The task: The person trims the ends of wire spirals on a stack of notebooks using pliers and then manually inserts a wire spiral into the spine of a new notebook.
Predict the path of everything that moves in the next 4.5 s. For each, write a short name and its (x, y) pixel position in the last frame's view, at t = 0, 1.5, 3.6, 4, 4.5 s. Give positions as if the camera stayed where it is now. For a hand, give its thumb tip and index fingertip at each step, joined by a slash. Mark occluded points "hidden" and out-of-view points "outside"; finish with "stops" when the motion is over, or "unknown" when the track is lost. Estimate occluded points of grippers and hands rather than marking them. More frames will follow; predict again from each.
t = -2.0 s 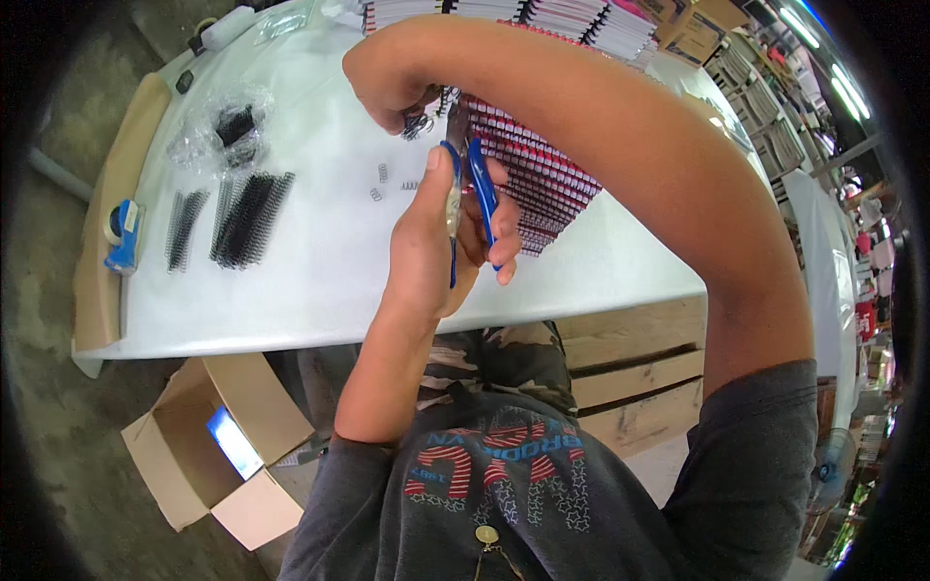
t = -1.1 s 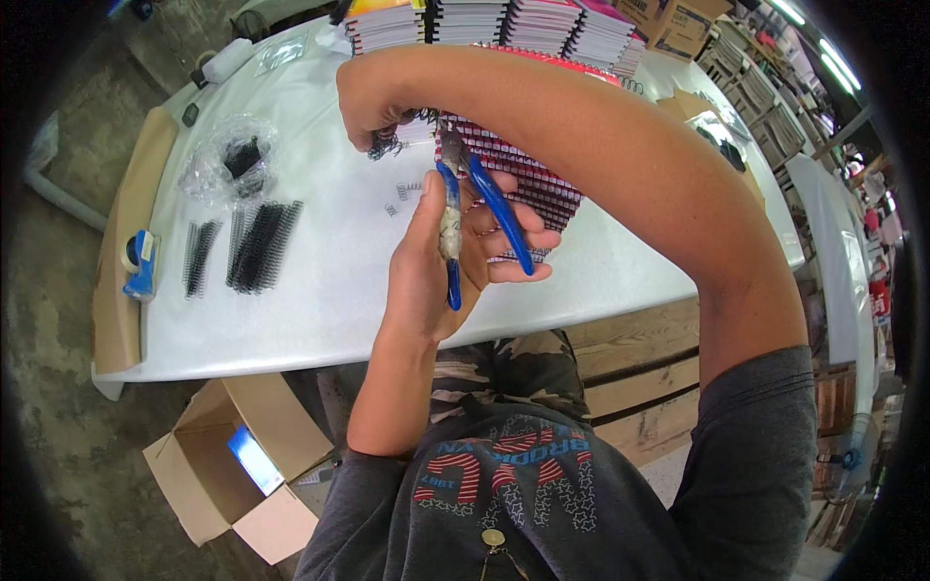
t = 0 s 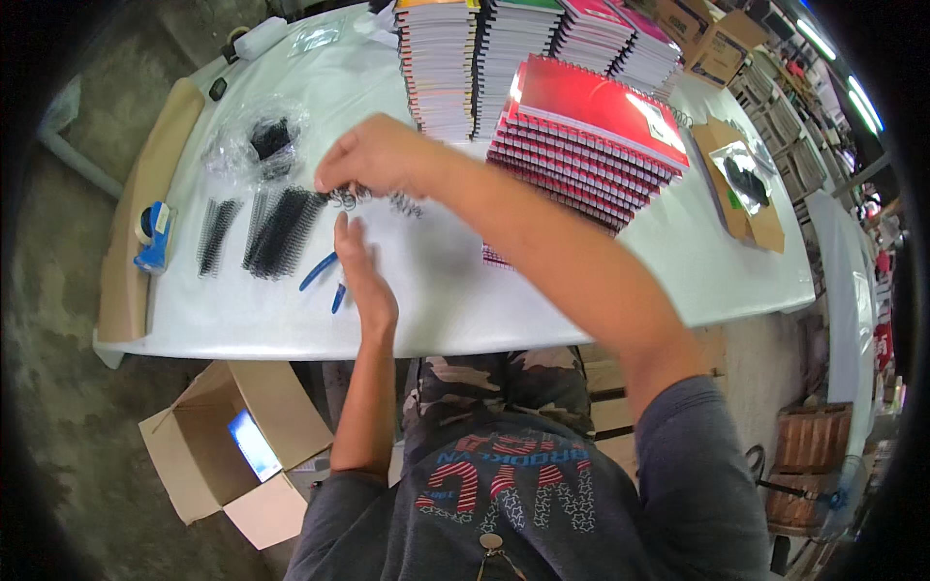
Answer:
bunch of black wire clippings: (346, 195) hidden hidden (446, 298) (279, 182)
left hand: (344, 237)/(346, 215) (381, 153)/(400, 152) (441, 307)/(427, 268) (455, 299)/(445, 290) (293, 158)/(294, 167)
right hand: (320, 196)/(321, 188) (392, 209)/(402, 201) (439, 257)/(419, 248) (494, 298)/(488, 283) (497, 313)/(489, 301)

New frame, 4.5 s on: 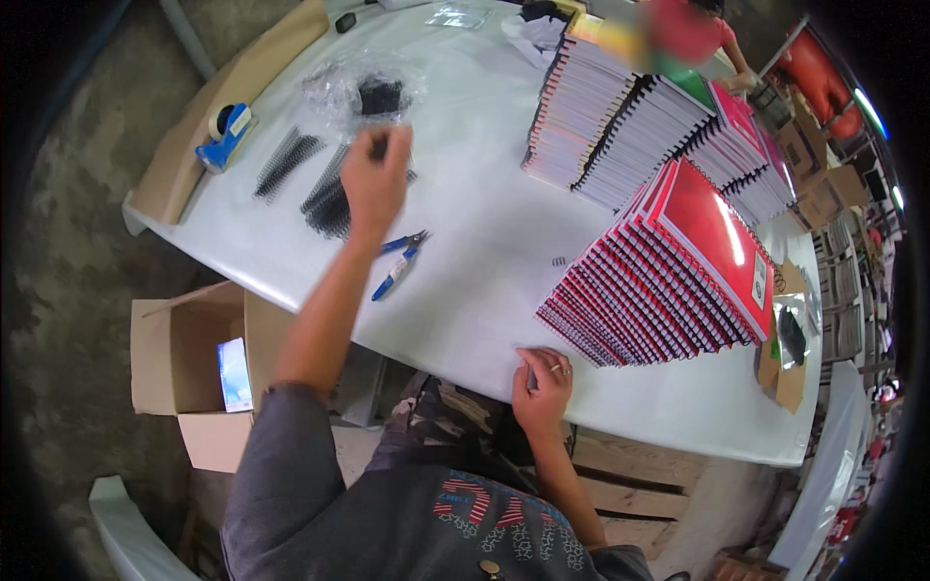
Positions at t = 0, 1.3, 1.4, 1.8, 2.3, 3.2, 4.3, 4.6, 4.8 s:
blue-handled cutting pliers: (400, 259) (489, 262) (541, 292) (606, 318) (605, 283) (592, 289) (574, 290) (558, 311) (570, 291)
left hand: (403, 131)/(398, 139) (456, 236)/(527, 246) (493, 248)/(594, 271) (562, 261)/(667, 308) (615, 298)/(601, 281) (591, 293)/(594, 285) (583, 298)/(578, 286) (531, 262)/(602, 303) (577, 298)/(561, 286)
right hand: (525, 366)/(524, 352) (675, 239)/(696, 198) (668, 241)/(688, 206) (670, 243)/(677, 214) (675, 240)/(692, 212) (647, 260)/(678, 218) (654, 277)/(688, 226) (648, 286)/(680, 236) (648, 288)/(679, 236)

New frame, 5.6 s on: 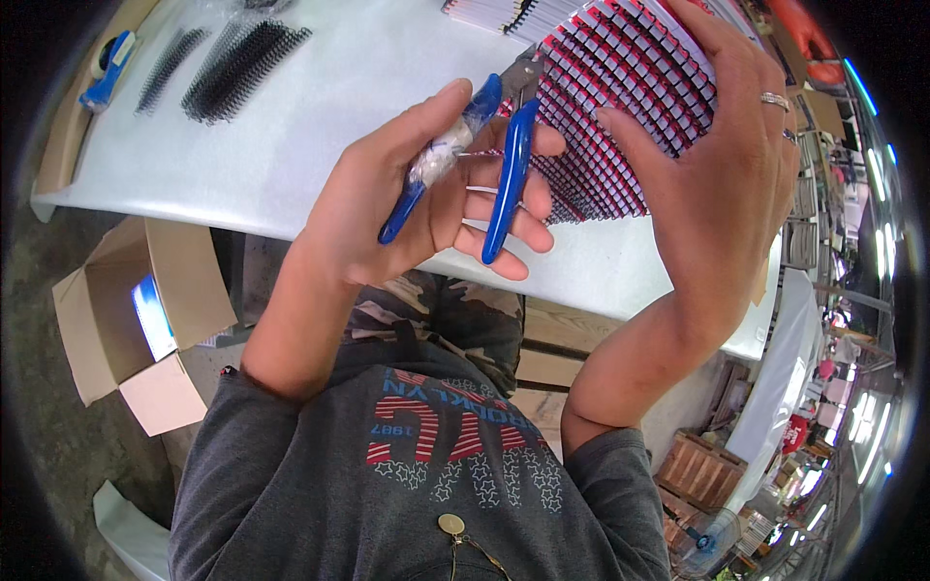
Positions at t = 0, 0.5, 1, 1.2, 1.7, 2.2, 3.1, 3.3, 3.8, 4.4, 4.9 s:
blue-handled cutting pliers: (487, 138) (484, 134) (488, 135) (488, 140) (477, 139) (492, 120) (472, 151) (494, 118) (466, 153) (461, 158) (460, 166)
left hand: (454, 76)/(551, 141) (453, 85)/(527, 141) (466, 105)/(522, 144) (443, 90)/(540, 147) (424, 83)/(544, 135) (518, 132)/(495, 115) (446, 101)/(526, 156) (492, 137)/(486, 157) (441, 106)/(520, 158) (445, 114)/(503, 162) (441, 120)/(508, 172)
right hand: (624, 111)/(681, 27) (625, 117)/(685, 22) (623, 116)/(678, 2) (630, 122)/outside (628, 116)/outside (642, 117)/(678, 1) (640, 113)/outside (641, 121)/(683, 4) (642, 117)/outside (645, 112)/(679, 4) (638, 108)/(690, 5)

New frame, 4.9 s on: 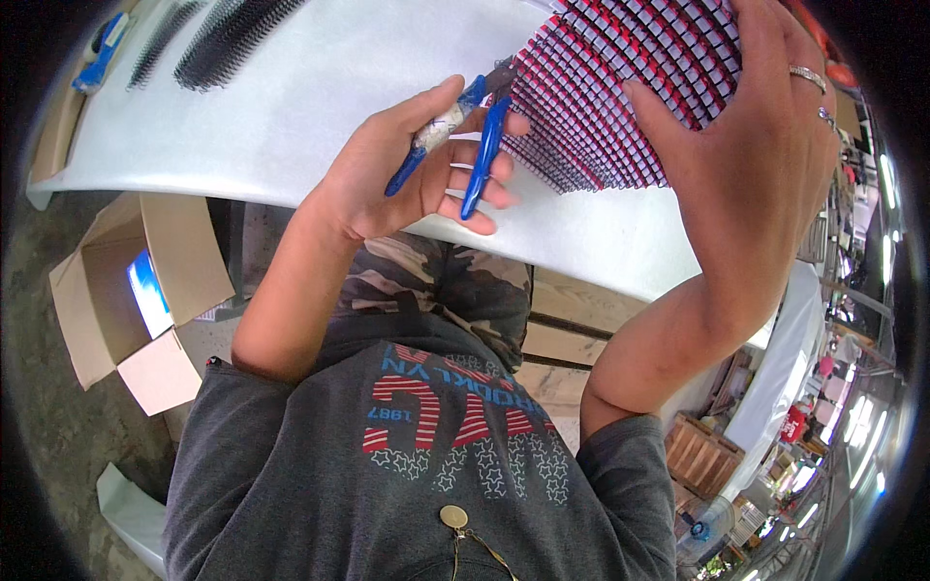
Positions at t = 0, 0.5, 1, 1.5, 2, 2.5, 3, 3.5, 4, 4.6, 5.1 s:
blue-handled cutting pliers: (471, 123) (466, 130) (462, 137) (467, 137) (471, 150) (477, 125) (459, 152) (457, 154) (456, 158) (460, 160) (460, 172)
left hand: (451, 73)/(523, 132) (447, 90)/(510, 135) (454, 97)/(501, 137) (460, 106)/(494, 139) (466, 120)/(491, 146) (467, 133)/(481, 159) (444, 117)/(495, 159) (447, 119)/(498, 157) (454, 126)/(486, 161) (454, 129)/(490, 163) (463, 143)/(464, 170)
right hand: (670, 69)/outside (674, 76)/outside (700, 97)/outside (714, 99)/outside (723, 102)/(743, 2) unknown

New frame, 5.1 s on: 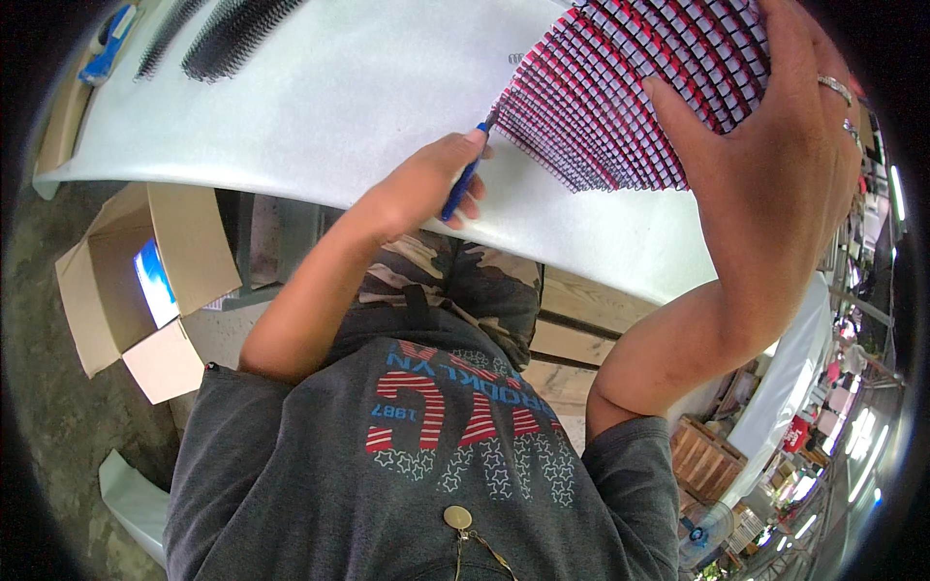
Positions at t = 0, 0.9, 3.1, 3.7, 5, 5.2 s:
blue-handled cutting pliers: (471, 166) (470, 159) (512, 150) (395, 72) (366, 47) (366, 47)
stack of red spiral notebooks: (631, 87) (631, 87) (631, 87) (631, 87) outside outside
left hand: (475, 137)/(475, 163) (451, 121)/(499, 163) (479, 147)/(443, 129) (381, 114)/(354, 76) outside/(513, 13) (476, 1)/(502, 17)

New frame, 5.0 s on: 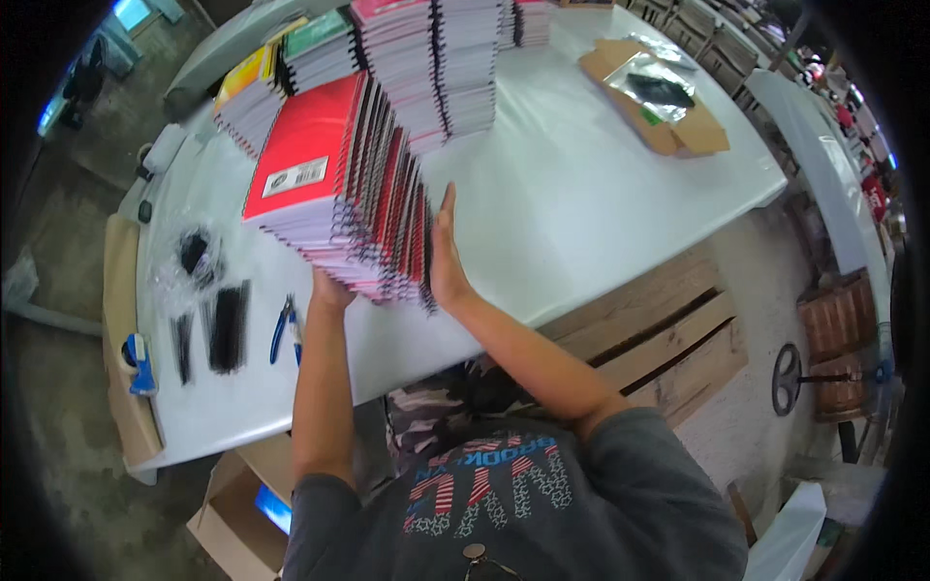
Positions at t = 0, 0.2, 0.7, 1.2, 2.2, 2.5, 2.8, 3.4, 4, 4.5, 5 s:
stack of red spiral notebooks: (346, 189) (349, 185) (352, 182) (353, 181) (342, 189) (319, 196) (346, 184) (340, 187) (367, 188) (420, 182) (397, 191)
left hand: (317, 230)/(352, 212) (327, 229)/(353, 217) (302, 199)/(329, 184) (238, 168)/(299, 131) (321, 221)/(350, 202) (325, 232)/(328, 214) (305, 221)/(339, 204) (326, 238)/(364, 220) (369, 305)/(375, 281) (330, 269)/(361, 249) (303, 227)/(322, 232)
right hand: (436, 218)/(445, 195) (440, 220)/(450, 184) (438, 189)/(462, 135) (469, 116)/(470, 60) (418, 170)/(447, 145) (396, 159)/(429, 139) (469, 163)/(495, 146) (440, 211)/(453, 185) (433, 165)/(412, 173) (488, 261)/(471, 235) (469, 246)/(481, 150)

